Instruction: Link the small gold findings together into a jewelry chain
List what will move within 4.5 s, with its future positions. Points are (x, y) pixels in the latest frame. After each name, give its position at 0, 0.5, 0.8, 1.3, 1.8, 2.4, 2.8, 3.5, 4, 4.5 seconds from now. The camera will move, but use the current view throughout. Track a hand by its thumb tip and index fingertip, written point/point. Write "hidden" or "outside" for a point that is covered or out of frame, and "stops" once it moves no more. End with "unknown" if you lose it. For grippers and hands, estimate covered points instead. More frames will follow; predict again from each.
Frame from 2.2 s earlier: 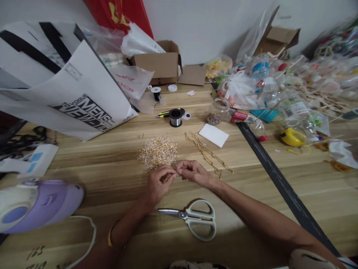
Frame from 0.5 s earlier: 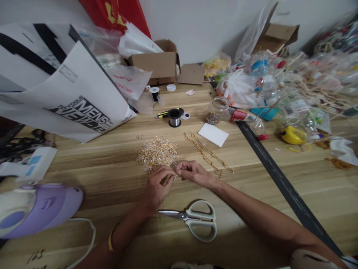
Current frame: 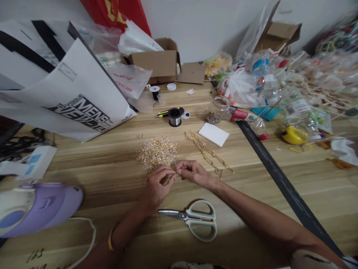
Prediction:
short gold beaded chain piece: (176, 175) (176, 175) (175, 176) (175, 177) (172, 173) (173, 174) (172, 174) (167, 176) (171, 178) (171, 177)
left hand: (175, 175)/(178, 177) (176, 175)/(177, 177) (175, 175)/(176, 178) (174, 174)/(173, 176) (173, 170)/(170, 174) (171, 168)/(166, 170) (170, 166)/(163, 168) (168, 168)/(163, 171) (172, 173)/(169, 176) (171, 171)/(170, 174)
right hand: (176, 172)/(179, 175) (176, 172)/(178, 175) (176, 172)/(178, 175) (176, 172)/(178, 175) (176, 170)/(179, 173) (178, 173)/(180, 174) (178, 174)/(180, 174) (176, 177)/(177, 169) (176, 180)/(177, 179) (176, 177)/(178, 179)

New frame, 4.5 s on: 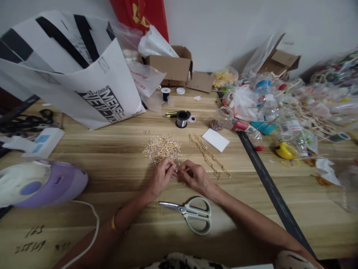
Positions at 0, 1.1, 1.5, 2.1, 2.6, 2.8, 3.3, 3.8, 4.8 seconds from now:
short gold beaded chain piece: (176, 172) (178, 173) (178, 174) (175, 174) (168, 181) (167, 181) (168, 182) (166, 184) (165, 183)
left hand: (177, 167)/(175, 169) (179, 170)/(178, 172) (179, 167)/(180, 168) (169, 179)/(168, 182) (160, 183)/(158, 187) (157, 185)/(155, 188) (172, 170)/(174, 172) (170, 160)/(170, 162) (175, 162)/(177, 163)
right hand: (181, 172)/(182, 174) (179, 172)/(180, 174) (183, 167)/(184, 170) (184, 169)/(184, 171) (178, 178)/(177, 179) stops

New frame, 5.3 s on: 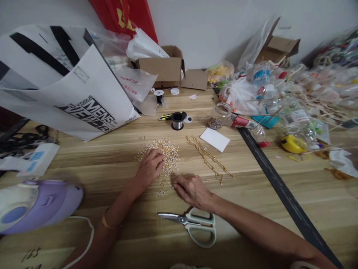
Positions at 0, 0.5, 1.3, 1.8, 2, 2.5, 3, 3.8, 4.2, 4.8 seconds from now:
left hand: (165, 161)/(169, 159) (167, 163)/(168, 165) (166, 163)/(168, 164) (168, 165)/(168, 168) (167, 164)/(167, 166) (165, 160)/(168, 153) (165, 159)/(167, 156) (168, 162)/(167, 161) stops

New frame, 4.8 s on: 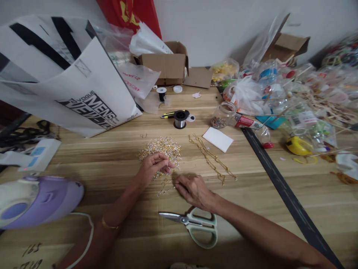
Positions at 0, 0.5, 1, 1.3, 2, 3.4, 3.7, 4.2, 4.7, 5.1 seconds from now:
left hand: (170, 161)/(168, 162) (173, 169)/(171, 170) (171, 175)/(172, 170) (169, 176)/(169, 173) (167, 174)/(170, 172) (167, 168)/(170, 167) (169, 165)/(172, 165) (171, 171)/(170, 175) (171, 171)/(169, 176) (169, 164)/(168, 166)

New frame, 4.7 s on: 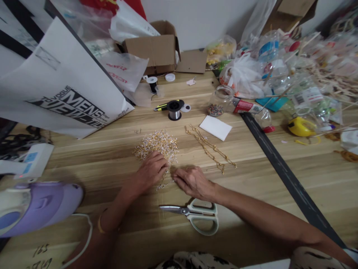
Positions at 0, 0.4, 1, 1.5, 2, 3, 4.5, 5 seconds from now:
left hand: (167, 166)/(166, 171) (164, 159)/(164, 161) (165, 157)/(166, 159) (165, 155)/(164, 159) (165, 155)/(163, 158) (157, 156)/(159, 157) (161, 154)/(162, 157) (159, 156)/(160, 159)

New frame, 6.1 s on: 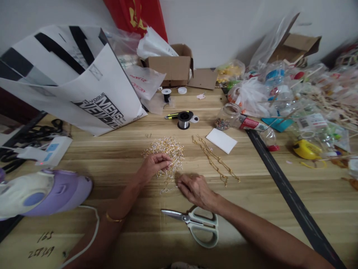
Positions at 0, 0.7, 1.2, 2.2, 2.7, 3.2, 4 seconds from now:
left hand: (172, 163)/(171, 162) (173, 164)/(171, 162) (174, 172)/(178, 172) (175, 166)/(178, 166) (177, 167)/(180, 170) (175, 169)/(173, 173) (174, 170)/(172, 174)

